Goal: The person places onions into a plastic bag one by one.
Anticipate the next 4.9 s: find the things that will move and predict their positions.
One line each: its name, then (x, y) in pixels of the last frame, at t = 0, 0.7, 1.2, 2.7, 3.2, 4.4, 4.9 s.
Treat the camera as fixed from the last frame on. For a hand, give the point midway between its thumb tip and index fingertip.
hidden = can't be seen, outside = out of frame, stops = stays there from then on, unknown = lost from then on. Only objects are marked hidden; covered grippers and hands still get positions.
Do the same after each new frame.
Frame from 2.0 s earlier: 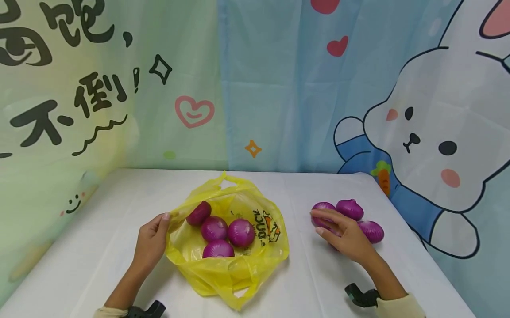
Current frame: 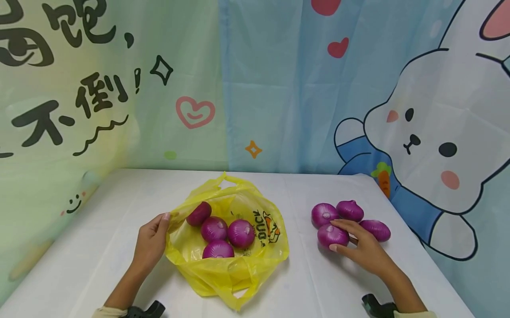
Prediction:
round purple onion: (333, 236) (310, 223) (287, 214) (240, 212) (236, 214) (239, 220) (240, 222)
right hand: (334, 231) (315, 220) (293, 211) (246, 207) (240, 206) (241, 211) (241, 213)

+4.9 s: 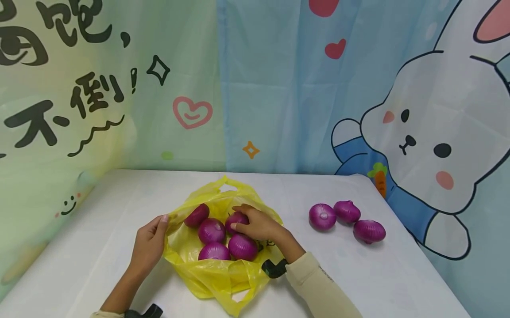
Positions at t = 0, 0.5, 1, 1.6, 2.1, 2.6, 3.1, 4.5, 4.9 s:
oval purple onion: (369, 231) (369, 231) (369, 231) (369, 231) (369, 231) (369, 231) (369, 231) (335, 209) (309, 206)
right hand: (239, 214) (246, 217) (279, 212) (310, 213) (360, 202) (372, 211) (368, 220) (338, 203) (314, 200)

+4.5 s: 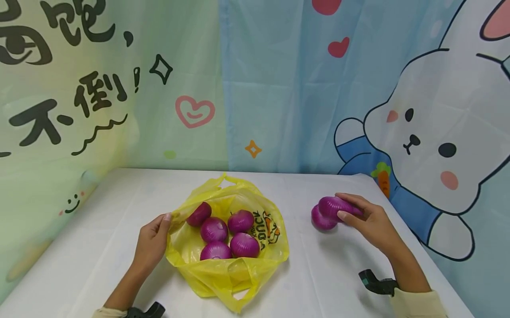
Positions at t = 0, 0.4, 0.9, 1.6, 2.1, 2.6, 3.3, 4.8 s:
oval purple onion: (338, 208) (312, 205) (277, 204) (235, 216) (232, 214) (225, 211) stops
right hand: (341, 202) (317, 199) (284, 198) (240, 207) (237, 206) (230, 203) (236, 209) (323, 197)

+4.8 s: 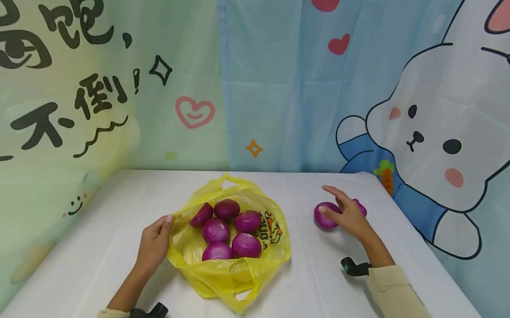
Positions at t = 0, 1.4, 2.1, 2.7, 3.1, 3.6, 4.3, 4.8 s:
round purple onion: (327, 216) (306, 210) (273, 210) (244, 215) (237, 218) (234, 221) stops
right hand: (325, 196) (307, 202) (278, 204) (246, 209) (238, 211) (233, 214) (236, 218) (243, 212)

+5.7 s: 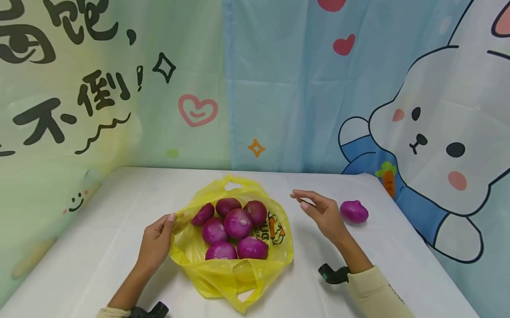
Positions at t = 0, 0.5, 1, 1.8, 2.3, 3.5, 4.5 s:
purple onion with pointed tip: (354, 212) (354, 212) (354, 212) (348, 212) (334, 209) (261, 209) (215, 219)
right hand: (303, 197) (345, 188) (357, 196) (347, 203) (337, 200) (267, 203) (217, 214)

